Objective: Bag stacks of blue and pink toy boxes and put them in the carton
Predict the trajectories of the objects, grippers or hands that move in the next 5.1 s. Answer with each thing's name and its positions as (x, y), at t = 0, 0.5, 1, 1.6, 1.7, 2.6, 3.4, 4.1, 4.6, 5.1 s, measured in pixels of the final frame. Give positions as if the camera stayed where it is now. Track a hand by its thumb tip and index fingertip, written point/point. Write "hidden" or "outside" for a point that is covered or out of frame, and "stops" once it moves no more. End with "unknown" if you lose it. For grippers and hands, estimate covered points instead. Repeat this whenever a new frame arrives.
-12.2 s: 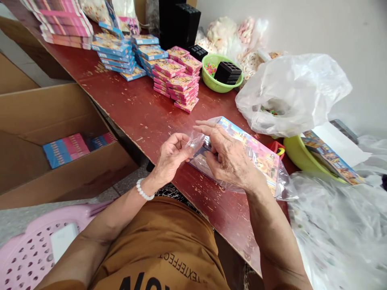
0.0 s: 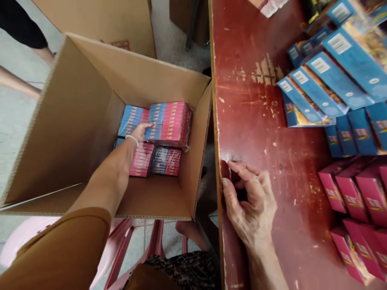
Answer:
bagged pack of blue and pink toy boxes: (158, 128) (169, 126) (169, 128) (173, 131) (172, 129) (169, 132) stops
right hand: (227, 177)/(226, 164) (226, 178)/(226, 165) (225, 179)/(224, 166) (225, 179)/(223, 165) (226, 180)/(223, 166) (221, 176)/(216, 160) (253, 280)/(263, 248) outside unknown

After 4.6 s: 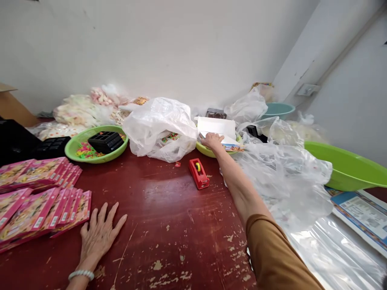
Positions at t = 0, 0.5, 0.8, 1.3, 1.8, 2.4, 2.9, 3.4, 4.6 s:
white cardboard display tray: (216, 132) (211, 128) (193, 152) (171, 226) (171, 228) (155, 212) stops
left hand: (116, 220)/(118, 206) (116, 218)/(115, 206) (120, 216)/(116, 204) (133, 252)/(131, 231) outside outside outside outside outside
right hand: (204, 138)/(206, 138) (217, 124)/(215, 129) (196, 191)/(193, 193) (168, 285)/(168, 287) outside outside outside outside outside

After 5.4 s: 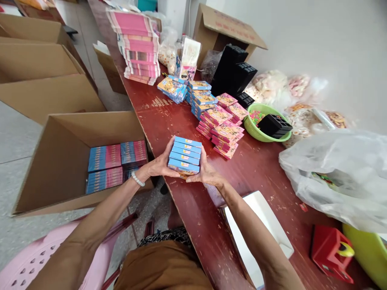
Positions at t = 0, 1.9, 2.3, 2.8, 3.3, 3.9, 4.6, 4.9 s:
stack of blue toy boxes: (185, 155) (279, 218) stops
blue toy box: (172, 85) (172, 85) (172, 85) (172, 85) (169, 92) (173, 110) (175, 112) (176, 113)
blue toy box: hidden hidden hidden hidden (179, 85) (176, 88) (171, 98) (170, 109)
left hand: (181, 177)/(179, 136) (233, 215)/(231, 200) (164, 136)/(161, 124) (164, 88)/(155, 85) (164, 96)/(161, 91) (172, 86)/(177, 81) (159, 103)/(160, 101) (158, 118)/(160, 119)

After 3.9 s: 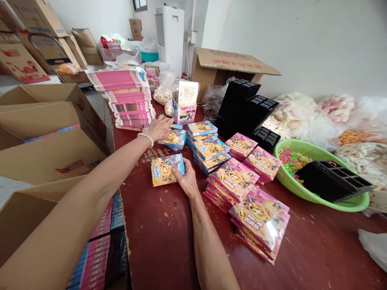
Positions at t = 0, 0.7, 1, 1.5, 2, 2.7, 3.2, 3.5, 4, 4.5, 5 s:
blue toy box: (167, 170) (170, 171) (171, 174) (154, 171) (154, 172) (152, 215) hidden hidden hidden hidden hidden
blue toy box: (172, 135) (161, 158) (162, 171) (164, 180) (164, 179) (173, 217) outside outside outside hidden outside
small stack of blue toy boxes: (174, 142) (174, 142) (174, 142) (173, 139) (163, 147) (154, 188) (137, 285) outside outside hidden hidden
left hand: (167, 132)/(173, 126) (145, 165)/(147, 162) (145, 185)/(149, 184) (176, 133)/(174, 124) (171, 147)/(172, 143) (159, 191)/(148, 173) (139, 273)/(148, 230) (157, 288)/(161, 247) outside unknown
right hand: (170, 168)/(176, 159) (177, 162)/(176, 157) (176, 161)/(174, 159) (169, 173)/(170, 161) (169, 173)/(171, 162) (176, 207)/(185, 183) outside/(199, 235) outside/(214, 265) unknown

